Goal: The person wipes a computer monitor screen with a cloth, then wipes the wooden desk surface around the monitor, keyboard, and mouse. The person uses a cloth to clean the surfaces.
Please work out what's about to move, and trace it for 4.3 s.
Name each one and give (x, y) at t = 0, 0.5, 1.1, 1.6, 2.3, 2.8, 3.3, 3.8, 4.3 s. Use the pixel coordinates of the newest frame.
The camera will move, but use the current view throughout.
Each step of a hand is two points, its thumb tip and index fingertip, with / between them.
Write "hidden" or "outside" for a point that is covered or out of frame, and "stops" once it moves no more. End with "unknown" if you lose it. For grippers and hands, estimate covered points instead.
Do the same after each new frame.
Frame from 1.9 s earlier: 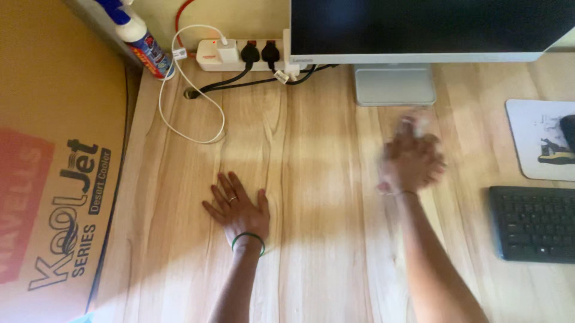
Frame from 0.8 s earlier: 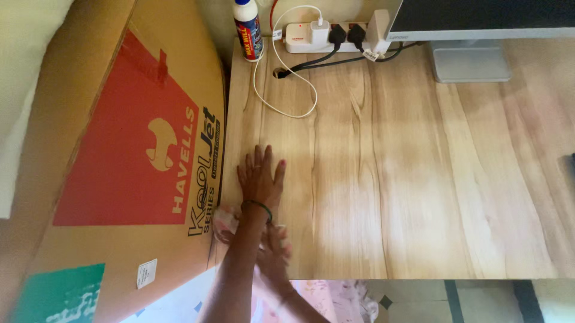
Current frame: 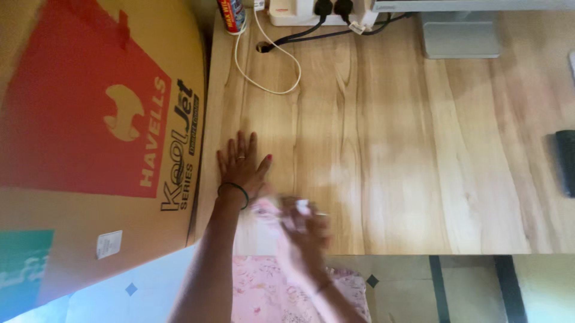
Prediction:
pink patterned cloth: (287, 215) (337, 185) (441, 133) (220, 212) (343, 180) (356, 194) (445, 208) (245, 234) (409, 204)
left hand: (270, 157)/(251, 132) (292, 168)/(262, 142) (296, 171)/(270, 146) (262, 160)/(245, 143) (265, 177)/(242, 148) (261, 178)/(239, 149) (260, 176)/(239, 148) (259, 175)/(242, 151) (270, 177)/(242, 151)
right hand: (291, 223)/(290, 208) (331, 196)/(334, 175) (417, 139)/(431, 129) (221, 231)/(234, 208) (337, 180)/(338, 174) (368, 179)/(373, 166) (438, 190)/(455, 184) (229, 243)/(234, 213) (396, 198)/(426, 187)

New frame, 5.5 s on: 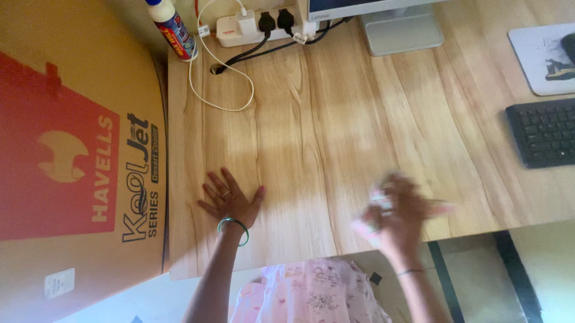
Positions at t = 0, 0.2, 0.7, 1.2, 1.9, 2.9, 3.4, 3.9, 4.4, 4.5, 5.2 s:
pink patterned cloth: (388, 205) (460, 200) (495, 213) (512, 198) outside (555, 191) outside outside outside outside outside
left hand: (263, 189)/(221, 169) (267, 188)/(225, 173) (346, 182)/(308, 173) (344, 182)/(308, 173) (496, 165)/(460, 145) (498, 169)/(466, 148) stops
right hand: (375, 206)/(388, 188) (437, 184)/(481, 176) (466, 207)/(502, 183) (497, 191)/(521, 176) outside (562, 177)/outside outside outside outside outside outside

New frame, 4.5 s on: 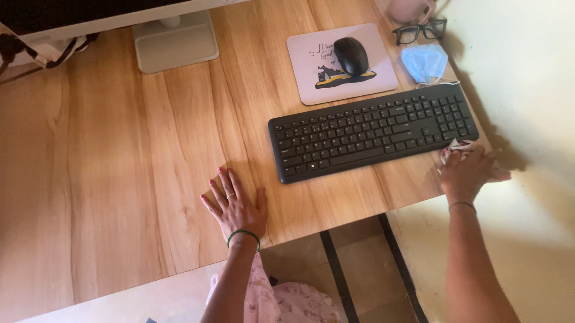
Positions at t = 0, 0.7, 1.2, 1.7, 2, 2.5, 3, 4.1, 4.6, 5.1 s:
pink patterned cloth: (464, 158) (477, 148) (473, 108) (374, 180) (394, 183) (283, 211) (376, 185) (317, 226) (176, 220) (74, 260)
left hand: (261, 189)/(227, 170) (263, 191)/(229, 170) (263, 192)/(230, 170) (259, 192)/(225, 171) (257, 193)/(222, 173) (256, 192)/(225, 173) (253, 191)/(222, 172) (109, 227)/(81, 198) (40, 232)/(8, 203) (6, 230)/outside
right hand: (441, 152)/(455, 151) (481, 141)/(487, 132) (478, 104)/(469, 107) (361, 184)/(373, 170) (387, 190)/(387, 178) (287, 218)/(295, 195) (379, 192)/(385, 173) (294, 210)/(315, 210) (162, 228)/(171, 208) (61, 273)/(63, 253)

